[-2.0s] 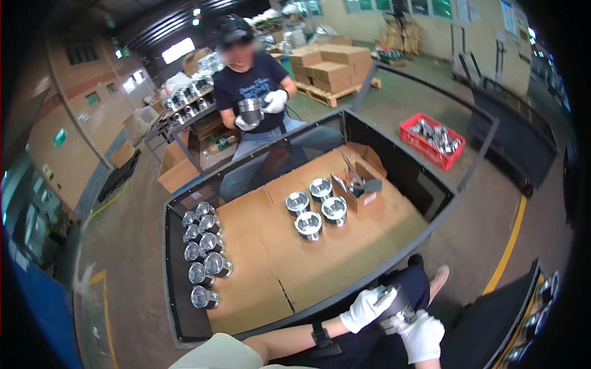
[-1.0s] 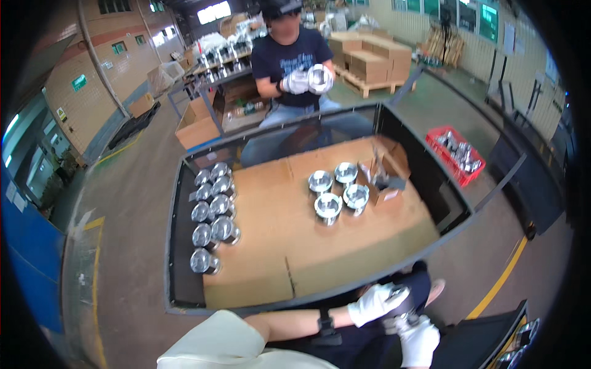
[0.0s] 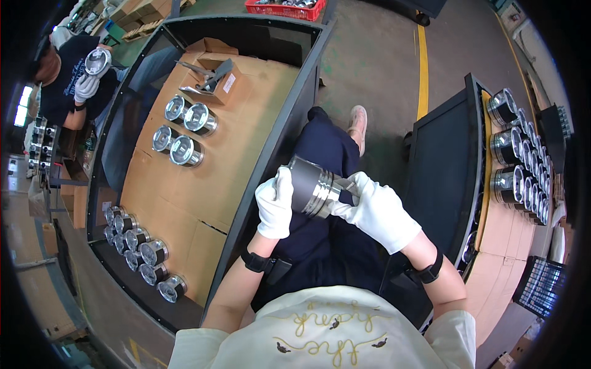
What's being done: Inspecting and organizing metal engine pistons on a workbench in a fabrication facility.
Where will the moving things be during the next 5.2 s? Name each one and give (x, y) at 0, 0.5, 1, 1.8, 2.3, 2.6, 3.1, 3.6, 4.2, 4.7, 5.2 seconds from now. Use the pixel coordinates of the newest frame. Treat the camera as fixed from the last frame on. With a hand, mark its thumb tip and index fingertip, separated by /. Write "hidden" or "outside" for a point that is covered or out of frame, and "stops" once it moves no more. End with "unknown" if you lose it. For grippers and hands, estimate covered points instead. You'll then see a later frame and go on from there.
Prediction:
metal piston with dark skirt: (312, 188) (306, 191) (306, 190) (308, 190) (307, 190) (308, 191) (188, 200) (200, 219) (221, 230) (224, 233) (217, 223)
small cardboard box of tools: (211, 81) (211, 81) (211, 81) (211, 81) (211, 81) (211, 81) (211, 81) (208, 81) (248, 97) stops
small flat metal tool: (345, 185) (341, 196) (330, 175) (333, 172) (329, 169) (334, 153) (220, 56) hidden hidden hidden hidden
left hand: (283, 171)/(286, 188) (269, 179)/(274, 200) (278, 180)/(281, 191) (286, 176)/(290, 184) (279, 173)/(283, 190) (274, 170)/(280, 171) (177, 199)/(186, 178) (181, 196)/(188, 184) (194, 205)/(203, 195) (197, 203)/(207, 193) (191, 195)/(203, 183)
right hand: (335, 208)/(355, 189) (330, 213)/(349, 199) (326, 185)/(334, 176) (327, 182)/(329, 174) (323, 182)/(328, 176) (332, 167)/(339, 164) (227, 56)/(224, 55) (228, 89)/(230, 88) (248, 81)/(254, 79) (266, 88)/(269, 89) (244, 95)/(248, 95)

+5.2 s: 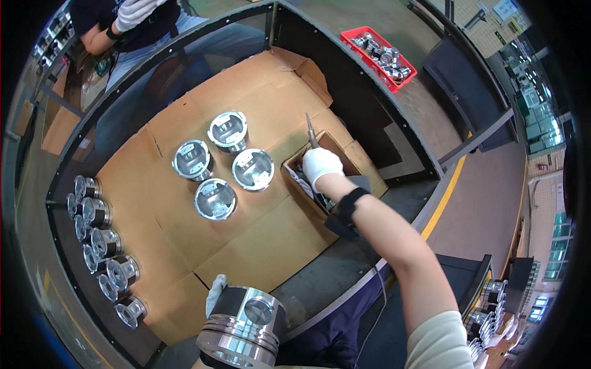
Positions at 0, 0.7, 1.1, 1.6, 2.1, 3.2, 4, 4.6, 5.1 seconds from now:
metal piston with dark skirt: (242, 327) (245, 323) (265, 343) outside outside (329, 368) (379, 334) (384, 234) (452, 104)
black marker pen: hidden hidden (413, 247) (406, 295) (398, 323) outside outside (410, 301) (432, 288)
black marker cap: hidden hidden (401, 291) (376, 320) (357, 338) (332, 337) hidden hidden hidden
left hand: (209, 271)/(233, 270) (225, 257)/(259, 260) (232, 288)/(266, 304) (339, 337)/(349, 339) (356, 342)/(356, 348) (332, 346)/(325, 341) (397, 311)/(378, 314) (390, 218)/(385, 228) (450, 106)/(448, 116)
right hand: (309, 164)/(312, 165) (303, 161)/(309, 160) (437, 196)/(404, 198) (351, 344)/(332, 333) (418, 318)/(392, 306) outside outside (414, 286)/(411, 282) (432, 275)/(428, 272)

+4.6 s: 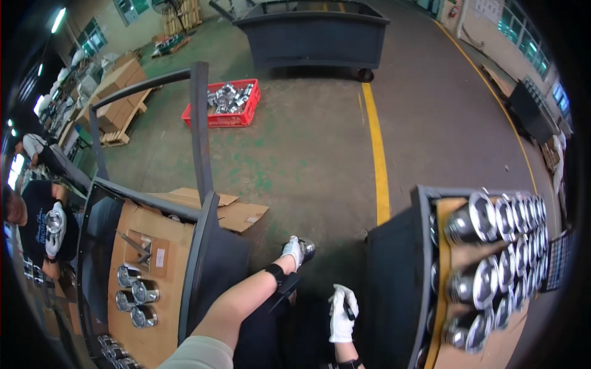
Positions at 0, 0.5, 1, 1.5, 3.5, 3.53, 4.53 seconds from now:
metal piston with dark skirt: (304, 249) (237, 94) hidden hidden hidden hidden hidden
metal piston with dark skirt: outside outside outside outside outside outside (154, 368)
black marker pen: (348, 308) (358, 284) (355, 327) outside hidden hidden hidden
left hand: (294, 234)/(304, 242) (235, 99)/(248, 105) (312, 173)/(313, 179) outside (160, 293)/(172, 296) (159, 300)/(171, 303) (139, 359)/(146, 356)
right hand: (338, 292)/(335, 289) (345, 270)/(341, 268) (335, 262)/(331, 264) outside (177, 321)/(179, 317) stops

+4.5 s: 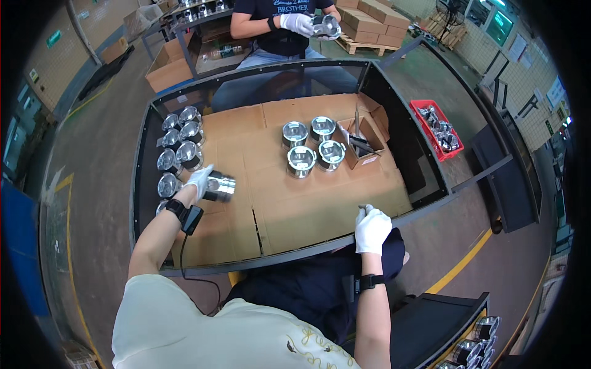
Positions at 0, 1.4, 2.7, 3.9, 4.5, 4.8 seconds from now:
metal piston with dark skirt: (218, 186) (437, 291) (430, 277) (426, 261) (445, 259) (450, 281)
small flat metal tool: hidden hidden hidden hidden (388, 120) (400, 156)
left hand: (217, 165)/(223, 171) (405, 267)/(416, 258) (354, 134)/(354, 133) (352, 137)/(350, 137) (392, 122)/(390, 120) (423, 240)/(428, 233)
right hand: (367, 211)/(368, 211) (409, 300)/(406, 280) (417, 304)/(407, 285) (416, 293)/(405, 276) (424, 286)/(413, 271) (423, 295)/(420, 280)

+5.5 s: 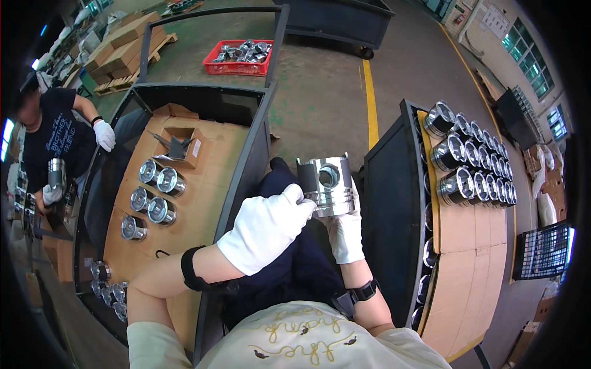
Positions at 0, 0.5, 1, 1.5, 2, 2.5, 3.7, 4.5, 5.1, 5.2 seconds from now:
metal piston with dark skirt: (326, 186) (324, 184) (326, 195) (313, 188) (313, 193) (287, 215) (290, 202) (293, 212) (300, 243) (308, 247)
small flat metal tool: (307, 199) (252, 185) hidden hidden hidden hidden hidden hidden hidden hidden
left hand: (303, 215)/(304, 208) (250, 196)/(251, 186) (179, 136)/(189, 136) (106, 212)/(134, 179) (250, 208)/(246, 191) (285, 187)/(287, 180) (251, 210)/(260, 193) (299, 234)/(262, 191) (313, 256)/(281, 192) (315, 262)/(289, 198)
right hand: (330, 205)/(345, 178) (339, 199)/(333, 183) (345, 209)/(329, 194) (327, 201)/(310, 187) (328, 197)/(318, 182) (300, 216)/(305, 186) (309, 207)/(308, 186) (324, 204)/(296, 195) (337, 235)/(332, 222) (323, 262)/(323, 249)

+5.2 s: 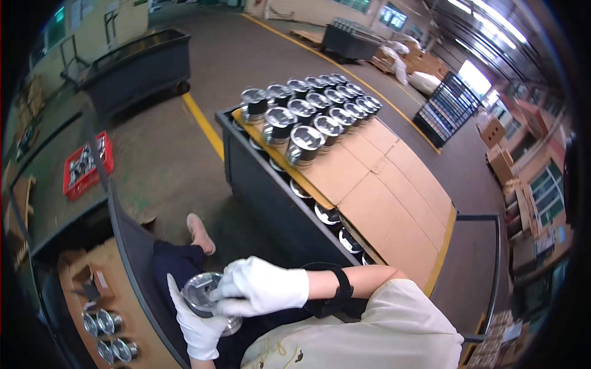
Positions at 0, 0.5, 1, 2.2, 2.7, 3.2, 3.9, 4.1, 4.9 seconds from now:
metal piston with dark skirt: (211, 300) (300, 216) (335, 170) hidden hidden (324, 177) stops
metal piston with dark skirt: hidden hidden hidden outside outside (128, 344) (153, 279) (165, 279) (162, 280)
left hand: (228, 305)/(167, 275) (202, 298)/(170, 276) (122, 334)/(103, 325) outside outside (104, 349)/(109, 340) (117, 267)/(133, 259) (125, 268)/(145, 266) (156, 287)/(153, 270)
right hand: (227, 303)/(220, 293) (306, 207)/(302, 196) (330, 164)/(329, 161) (213, 254)/(208, 249) (222, 263)/(216, 259) (188, 294)/(178, 293) (181, 281)/(164, 298) (188, 274)/(172, 288) (190, 276)/(173, 241)

